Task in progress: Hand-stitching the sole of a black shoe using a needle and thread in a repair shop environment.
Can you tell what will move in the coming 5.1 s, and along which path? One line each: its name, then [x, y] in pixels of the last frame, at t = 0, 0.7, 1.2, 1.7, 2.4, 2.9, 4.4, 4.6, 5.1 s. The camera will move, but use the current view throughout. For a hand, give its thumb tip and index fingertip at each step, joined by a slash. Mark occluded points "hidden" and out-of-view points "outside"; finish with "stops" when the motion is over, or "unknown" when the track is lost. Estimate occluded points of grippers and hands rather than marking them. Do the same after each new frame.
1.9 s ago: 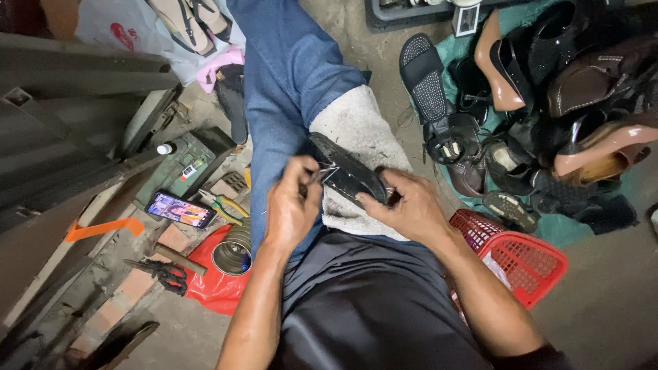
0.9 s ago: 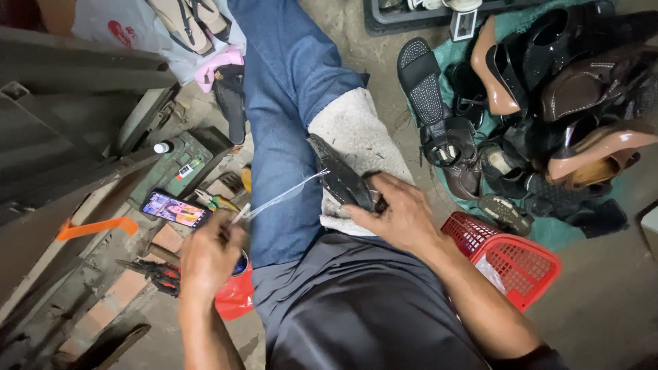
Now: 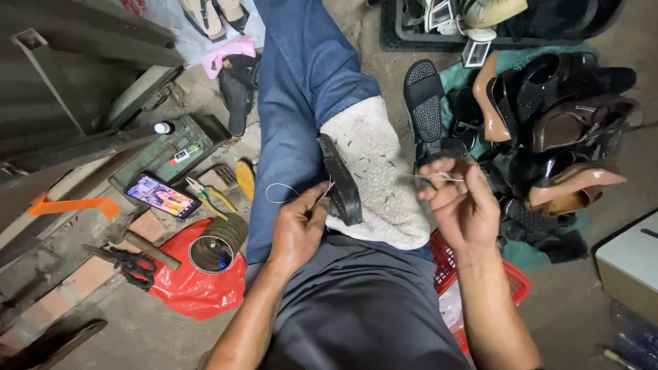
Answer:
black shoe with white stitching: [340, 179] [359, 171] [370, 167] [369, 163] [366, 180] [351, 190] [336, 190] [324, 194] [330, 196]
stitching awl needle: [323, 193] [347, 192] [360, 182] [372, 166] [352, 185] hidden [325, 186] [290, 207] [302, 216]
white thread: [411, 177] [302, 187] [302, 187] [302, 187] [302, 187] hidden [341, 188] [341, 190] [347, 201]
left hand: [322, 203]/[331, 183] [350, 197]/[361, 174] [352, 205]/[364, 175] [363, 190]/[378, 169] [326, 206]/[350, 185] [330, 207]/[348, 186] [321, 200]/[328, 198] [302, 218]/[284, 217] [314, 225]/[300, 223]
right hand: [469, 169]/[455, 166] [386, 217]/[393, 205] [395, 183]/[394, 180] [398, 183]/[398, 188] [378, 208]/[385, 188] [357, 231]/[374, 191] [358, 188]/[347, 170] [366, 190]/[359, 164] [389, 237]/[378, 241]

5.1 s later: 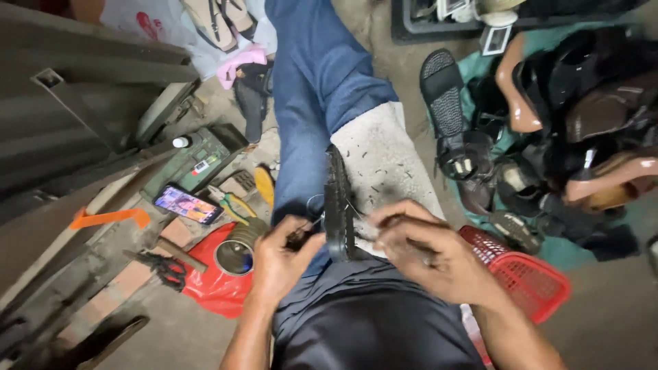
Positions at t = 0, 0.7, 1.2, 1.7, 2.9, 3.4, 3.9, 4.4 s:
black shoe with white stitching: [338, 203] [373, 185] [371, 183] [374, 183] [378, 182] [377, 184] stops
stitching awl needle: [311, 225] [319, 226] [358, 199] [334, 218] [339, 223] [359, 204] [351, 200] [212, 219]
white thread: [355, 210] [354, 194] [368, 194] [363, 190] [364, 188] [364, 187] [368, 186] [293, 199]
left hand: [323, 234]/[309, 232] [339, 219]/[336, 217] [363, 204]/[356, 215] [354, 217]/[362, 211] [355, 225]/[366, 218] [369, 206]/[365, 211] [363, 198]/[367, 195] [230, 230]/[215, 228]
right hand: [393, 251]/[382, 256] [391, 225]/[397, 187] [393, 223]/[397, 199] [396, 222]/[401, 200] [395, 222]/[403, 206] [394, 224]/[396, 202] [391, 227]/[396, 201] [392, 231]/[393, 201]

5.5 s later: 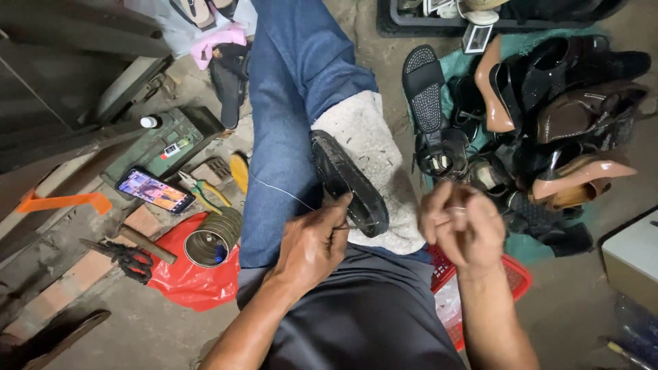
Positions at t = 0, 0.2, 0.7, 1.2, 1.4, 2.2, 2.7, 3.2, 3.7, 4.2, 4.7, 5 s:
black shoe with white stitching: [350, 182] [352, 180] [363, 165] [363, 164] [362, 163] [352, 179] [346, 180] [344, 178] [315, 192] [330, 196] [337, 184] [334, 191]
stitching awl needle: [340, 211] [345, 220] [360, 196] [359, 173] [364, 171] [342, 189] [338, 202] [335, 193] hidden hidden hidden hidden
white thread: [286, 193] [276, 184] [276, 184] [276, 184] [276, 184] [276, 184] [276, 184] [276, 184] [311, 186] [347, 188] [344, 172] [342, 170]
left hand: [341, 220]/[354, 198] [346, 215]/[360, 194] [361, 197]/[375, 172] [343, 201]/[358, 175] [349, 199]/[366, 177] [311, 220]/[339, 195] [331, 224]/[346, 187] [339, 215]/[349, 182] [290, 213]/[297, 209] [312, 204]/[313, 207] [325, 194]/[321, 191] [329, 196]/[325, 194]
right hand: [466, 198]/[439, 204] [378, 234]/[387, 179] [401, 201]/[406, 201] [398, 182]/[398, 191] [397, 181]/[399, 191] [367, 214]/[371, 198] [364, 219]/[374, 193] [362, 219]/[370, 193] [403, 176]/[411, 162] [380, 217]/[369, 218] [360, 193]/[347, 161] [368, 182]/[358, 147]

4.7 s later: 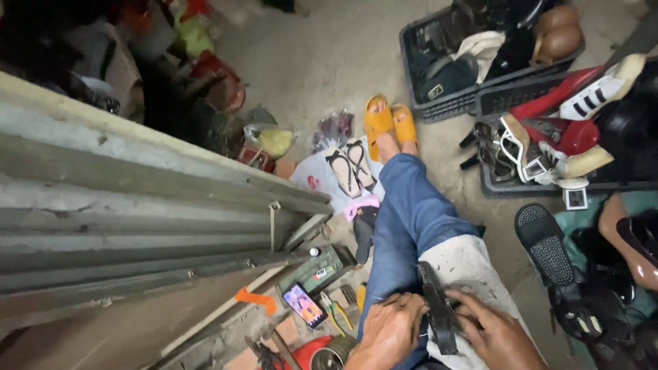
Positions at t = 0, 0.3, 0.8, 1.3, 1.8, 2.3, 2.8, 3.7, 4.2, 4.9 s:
black shoe with white stitching: [437, 306] [433, 309] [413, 311] [420, 311] [432, 307] [442, 306] [447, 308] [449, 311] [437, 303] [433, 308]
white thread: [450, 305] [447, 302] [415, 311] [417, 310] [419, 309] [426, 308] [434, 307] [428, 305] [425, 304] [390, 313]
left hand: [424, 309]/[422, 308] [425, 307]/[424, 308] [369, 325]/[352, 341] [406, 310]/[408, 317] [406, 311]/[415, 309] [425, 319]/[415, 326] [425, 315]/[433, 308] unknown
right hand: [462, 322]/[447, 290] [466, 309]/[456, 279] [446, 322]/[434, 304] [444, 347]/[431, 342] [430, 333]/[441, 294] [449, 331]/[444, 294] [451, 329]/[452, 290] [449, 337]/[455, 295] [467, 329]/[472, 309] [459, 320]/[456, 318]

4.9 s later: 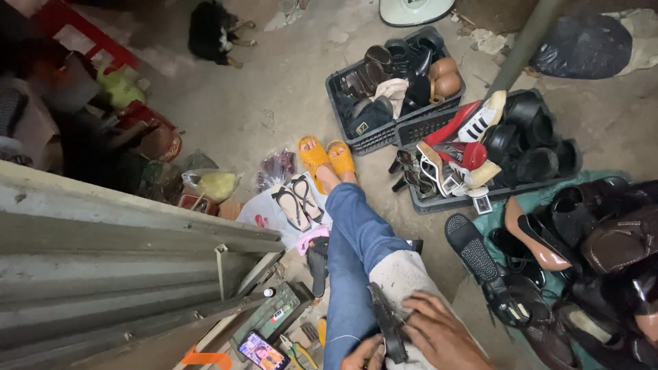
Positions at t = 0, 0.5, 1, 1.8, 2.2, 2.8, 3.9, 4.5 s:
black shoe with white stitching: [388, 323] [396, 319] [404, 315] [409, 299] [407, 298] [407, 307] [395, 314] [371, 320]
stitching awl needle: hidden hidden [402, 340] [407, 306] [407, 305] [401, 313] hidden hidden
white thread: [350, 337] [342, 342] [342, 342] [342, 342] [342, 342] [342, 342] [342, 342] [330, 342]
left hand: [382, 343]/[388, 336] [387, 353]/[393, 333] [399, 347]/[405, 323] [397, 330]/[405, 312] [399, 325]/[410, 309] [383, 337]/[397, 315] [379, 343]/[391, 317] [355, 350]/[364, 338]
right hand: [410, 327]/[407, 326] [404, 350]/[413, 320] [415, 342]/[420, 328] [435, 313]/[434, 314] [432, 313]/[433, 325] [427, 331]/[425, 325] [429, 351]/[432, 326] [406, 338]/[402, 339]

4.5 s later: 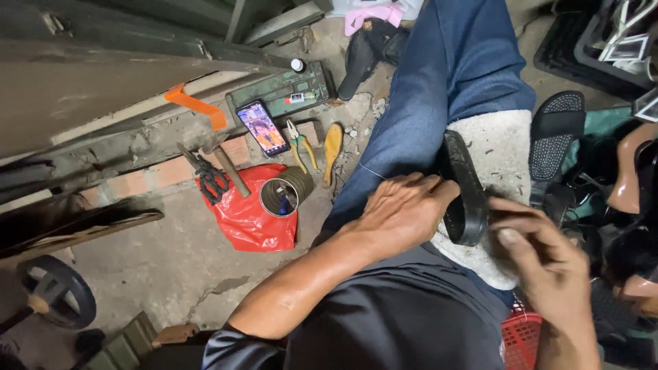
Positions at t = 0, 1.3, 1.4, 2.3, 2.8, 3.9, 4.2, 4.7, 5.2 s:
black shoe with white stitching: [464, 188] [455, 194] [449, 193] [457, 193] [479, 194] [492, 192] [492, 194] [502, 191] [502, 190]
stitching awl needle: hidden hidden [428, 200] [400, 200] [453, 204] [446, 196] [470, 228] [490, 239] [483, 234]
white thread: [372, 172] [476, 203] [464, 197] [420, 190] [447, 200] [445, 187] [391, 180] [396, 180] [403, 180]
left hand: [419, 207]/[440, 202] [439, 216]/[446, 197] [430, 216]/[429, 197] [417, 206]/[417, 203] [450, 211]/[429, 228] [445, 204]/[461, 173] [482, 227]/[494, 219] [494, 226]/[508, 212] [491, 223]/[510, 209]
right hand: [504, 232]/[494, 228] [487, 232]/[489, 195] [488, 229]/[493, 196] [517, 265]/[514, 254] [474, 240]/[525, 192] [507, 242]/[524, 213] [537, 225]/[542, 227] [527, 223]/[531, 200] [554, 248]/[548, 219]

